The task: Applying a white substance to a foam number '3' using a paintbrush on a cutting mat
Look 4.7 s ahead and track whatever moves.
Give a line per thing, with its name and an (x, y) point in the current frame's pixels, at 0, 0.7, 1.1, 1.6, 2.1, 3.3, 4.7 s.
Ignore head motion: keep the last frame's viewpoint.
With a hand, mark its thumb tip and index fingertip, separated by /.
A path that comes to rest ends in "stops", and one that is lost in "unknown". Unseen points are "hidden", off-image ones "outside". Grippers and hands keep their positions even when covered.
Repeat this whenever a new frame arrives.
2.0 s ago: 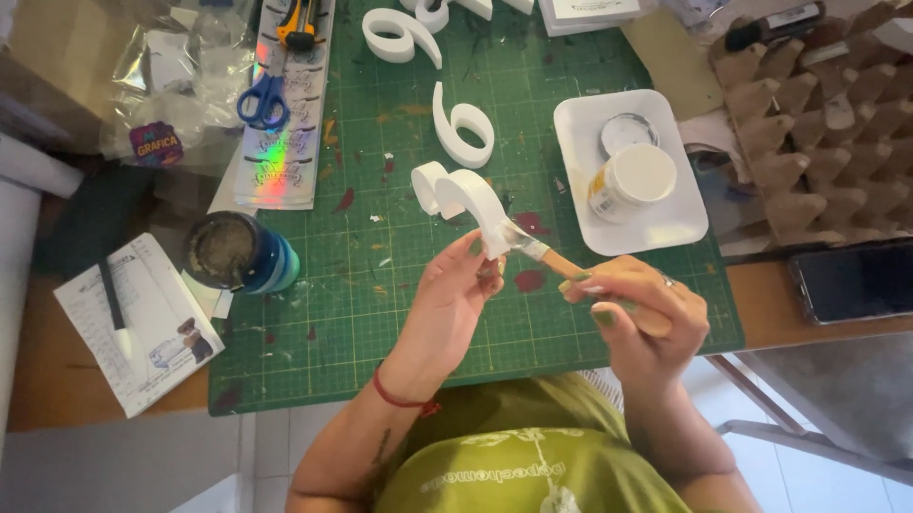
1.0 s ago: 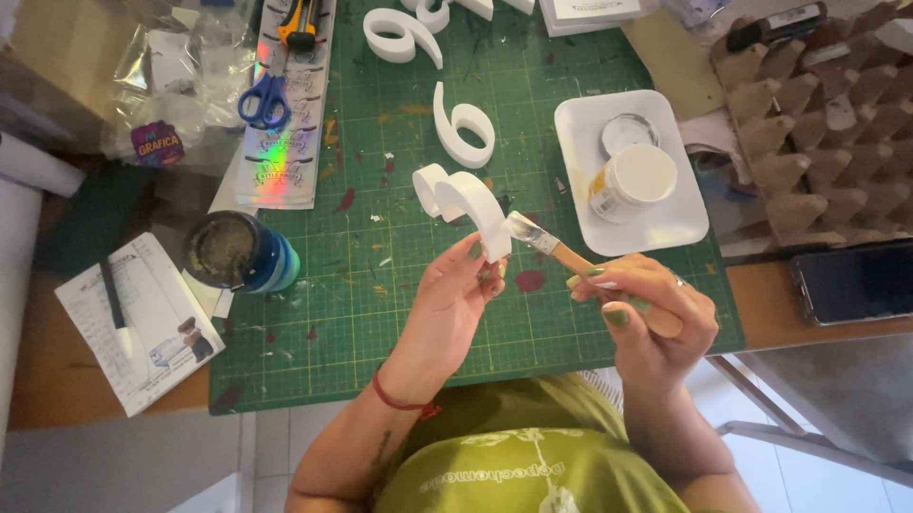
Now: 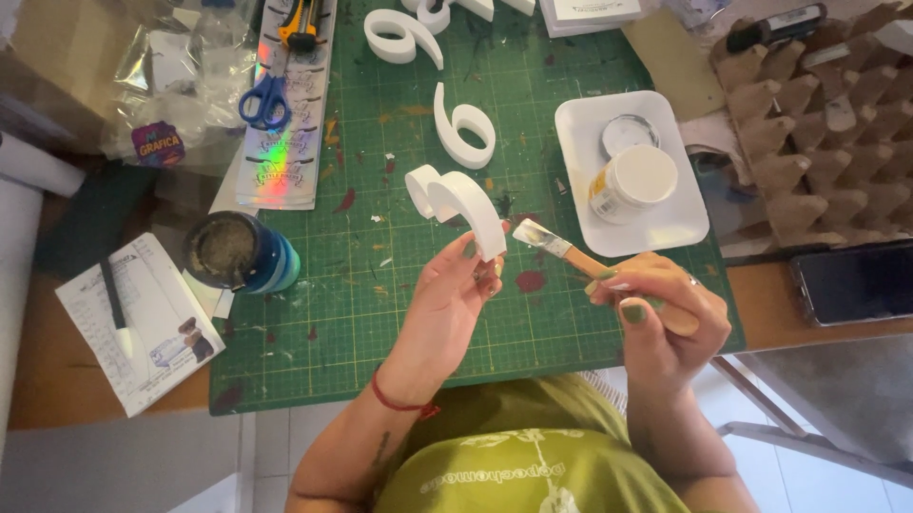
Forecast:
white foam number 3: (456, 194) (447, 190) (446, 189) (440, 192) (434, 202) (429, 207) (451, 216)
wooden-handled paintbrush: (595, 271) (594, 275) (594, 277) (602, 283) (588, 287) (602, 286) (571, 232)
left hand: (480, 249)/(499, 228) (468, 240)/(492, 224) (469, 239)/(489, 220) (472, 240)/(487, 221) (475, 238)/(491, 219) (480, 245)/(479, 241) (498, 263)/(494, 257)
right hand: (625, 302)/(606, 292) (620, 304)/(603, 296) (623, 304)/(607, 299) (634, 315)/(613, 306) (618, 311)/(600, 307) (639, 315)/(619, 298) (599, 230)/(578, 240)

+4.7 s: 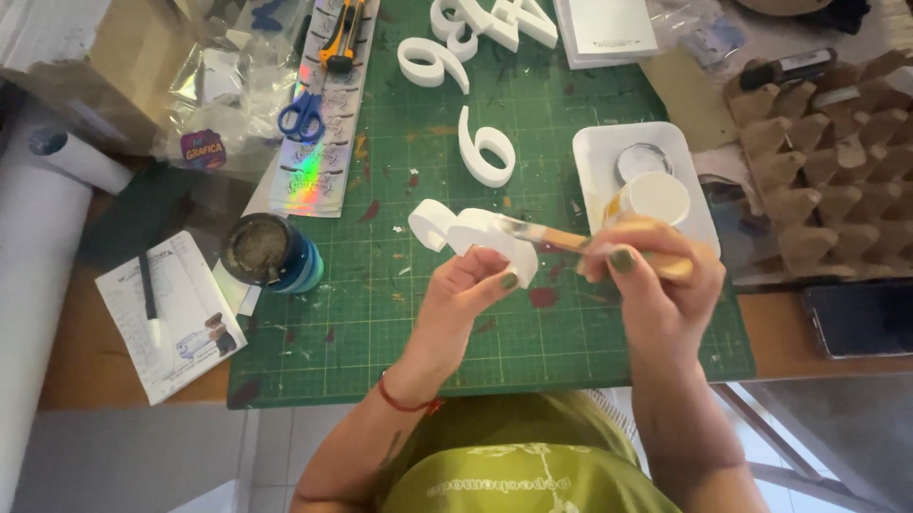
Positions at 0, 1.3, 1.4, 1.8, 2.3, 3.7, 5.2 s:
white foam number 3: (472, 229) (480, 222) (475, 220) (473, 215) (463, 213) (535, 252) (532, 261)
wooden-handled paintbrush: (588, 247) (605, 287) (601, 298) (601, 310) (654, 306) (635, 273) (644, 264)
left hand: (515, 276)/(511, 270) (510, 256)/(516, 251) (505, 250)/(516, 244) (498, 249)/(513, 237) (509, 258)/(509, 249) (478, 277)/(488, 261) (474, 283)/(485, 267)
right hand: (615, 246)/(594, 255) (631, 311)/(611, 308) (628, 315)/(610, 318) (629, 330)/(612, 329) (693, 333)/(675, 321) (661, 279)/(647, 277) (672, 276)/(658, 266)

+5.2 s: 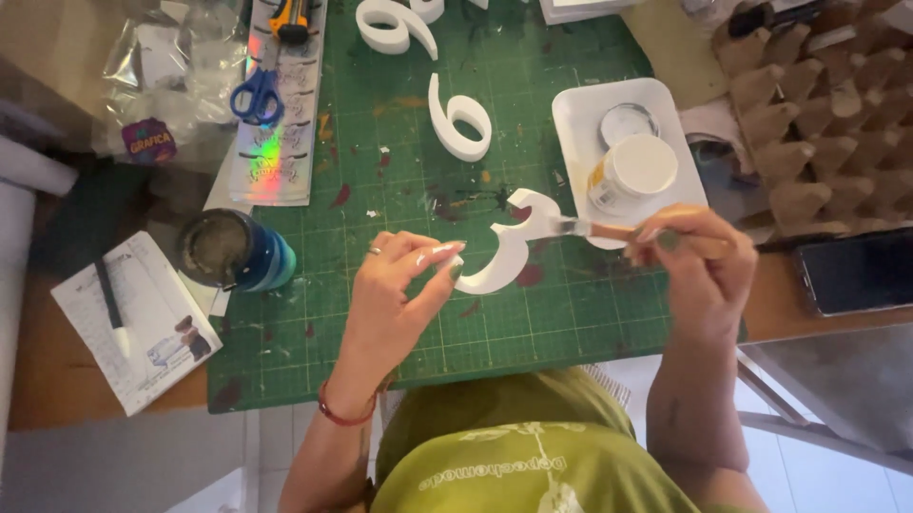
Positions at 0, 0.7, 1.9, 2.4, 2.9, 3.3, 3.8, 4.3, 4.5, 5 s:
white foam number 3: (512, 241) (494, 229) (480, 226) (480, 227) (483, 226) (486, 228) (482, 231) (481, 231) (482, 224) (480, 213)
wooden-handled paintbrush: (631, 235) (664, 238) (570, 258) (563, 259) (569, 270) (571, 264) (576, 265) (565, 270) (579, 282) (517, 279)
left hand: (451, 269)/(462, 250) (452, 269)/(447, 241) (442, 266)/(439, 244) (440, 267)/(435, 245) (440, 265)/(433, 245) (438, 268)/(433, 247) (432, 268)/(427, 244) (438, 268)/(428, 245) (435, 265)/(428, 245) (451, 257)/(450, 240)
right hand: (660, 246)/(646, 237) (703, 245)/(684, 249) (574, 276)/(573, 272) (574, 266)/(557, 264) (597, 283)/(569, 279) (594, 277)/(567, 276) (609, 276)/(579, 276) (577, 290)/(559, 276) (610, 308)/(583, 296) (536, 302)/(513, 297)

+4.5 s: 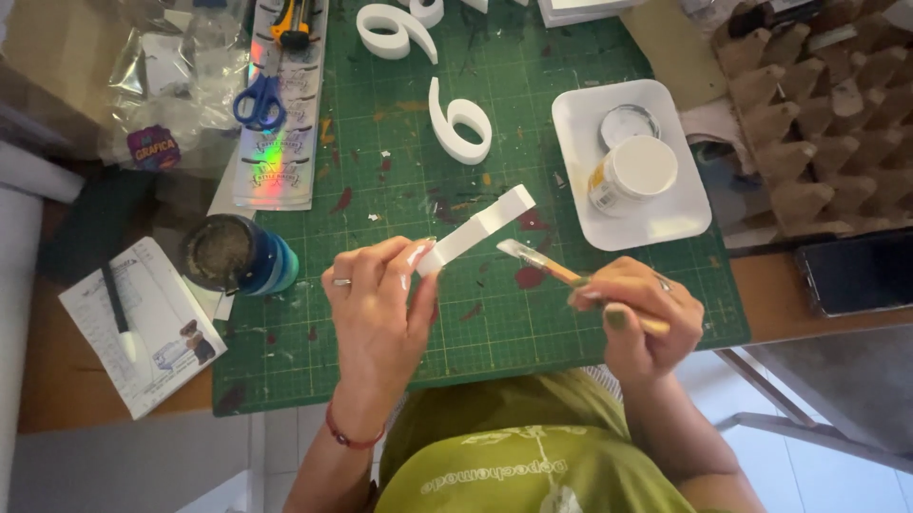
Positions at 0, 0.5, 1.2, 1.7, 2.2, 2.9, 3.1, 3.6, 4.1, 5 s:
white foam number 3: (481, 225) (479, 215) (481, 214) (481, 215) (486, 216) (485, 213) (483, 209) (481, 204) stops
wooden-handled paintbrush: (578, 282) (516, 279) (512, 282) (534, 289) (523, 294) (509, 290) (514, 292) (527, 291) (521, 288) (511, 291)
left hand: (435, 267)/(428, 247) (451, 258)/(450, 241) (450, 254)/(452, 240) (445, 255)/(447, 241) (442, 255)/(435, 237) (441, 260)/(428, 236) (438, 256)/(421, 235) (449, 252)/(435, 237) (452, 252)/(439, 236) (428, 243)/(415, 222)
right hand: (609, 307)/(582, 296) (535, 302)/(512, 297) (522, 308)/(507, 296) (539, 321)/(534, 302) (527, 326)/(523, 305) (504, 318)/(502, 301) (519, 330)/(517, 306) (526, 336)/(530, 309) (533, 324)/(523, 301) (523, 325)/(511, 304)

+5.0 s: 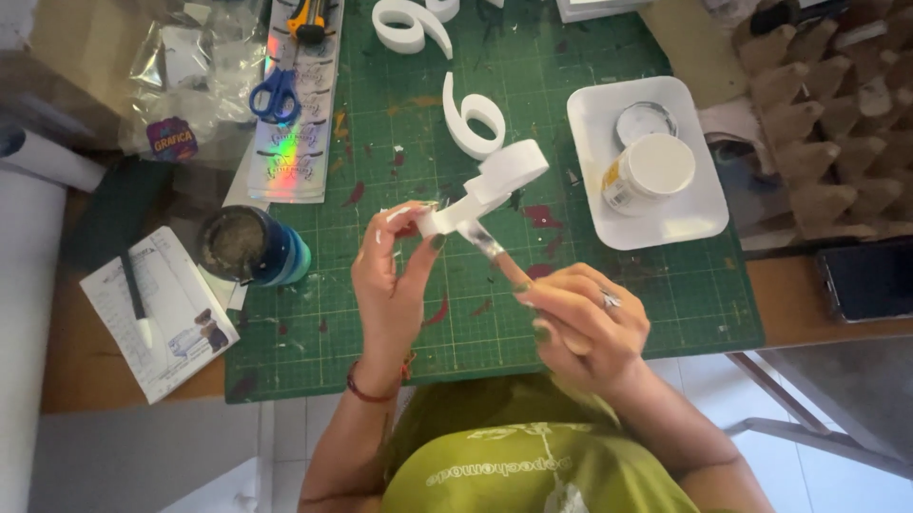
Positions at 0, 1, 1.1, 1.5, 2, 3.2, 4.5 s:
white foam number 3: (488, 191) (493, 201) (492, 203) (459, 202) (462, 196) (483, 183) (489, 184)
wooden-handled paintbrush: (522, 282) (522, 276) (512, 281) (512, 281) (510, 278) (519, 276) (510, 264)
right hand: (534, 317)/(522, 296) (536, 304)/(519, 288) (525, 303)/(511, 288) (522, 307)/(506, 286) (526, 297)/(507, 287) (541, 301)/(513, 293) (523, 286)/(504, 279)

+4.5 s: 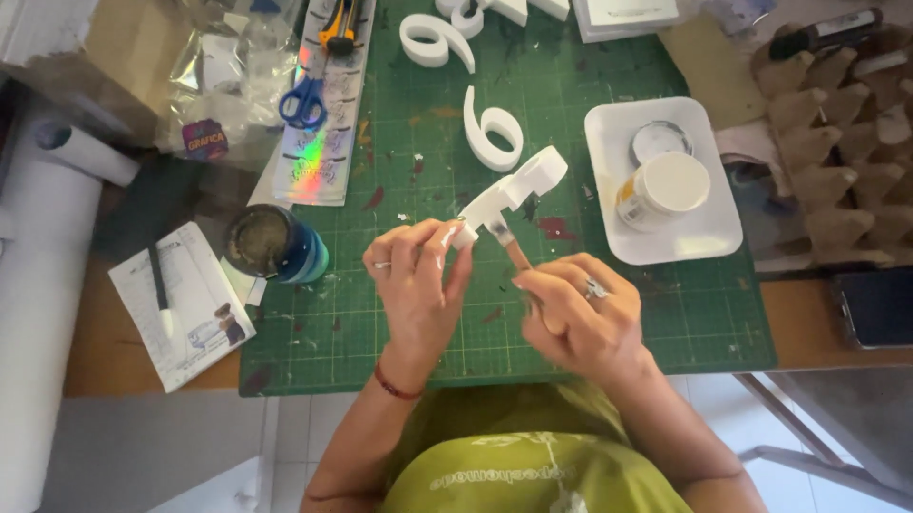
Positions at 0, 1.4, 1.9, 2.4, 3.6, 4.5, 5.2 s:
white foam number 3: (506, 192) (501, 196) (500, 194) (474, 180) (470, 201) (491, 195) (523, 195)
wooden-handled paintbrush: (525, 269) (516, 263) (513, 269) (574, 282) (544, 292) (550, 272) (555, 274)
left hand: (468, 240)/(458, 227) (462, 244)/(459, 226) (461, 239)/(454, 222) (427, 226)/(418, 206) (471, 244)/(458, 222) (475, 248)/(424, 206) (482, 242)/(427, 204)
right hand: (536, 292)/(518, 285) (525, 288)/(515, 286) (532, 295)/(514, 292) (601, 315)/(572, 307) (560, 326)/(548, 308) (569, 283)/(551, 282) (564, 281)/(553, 285)

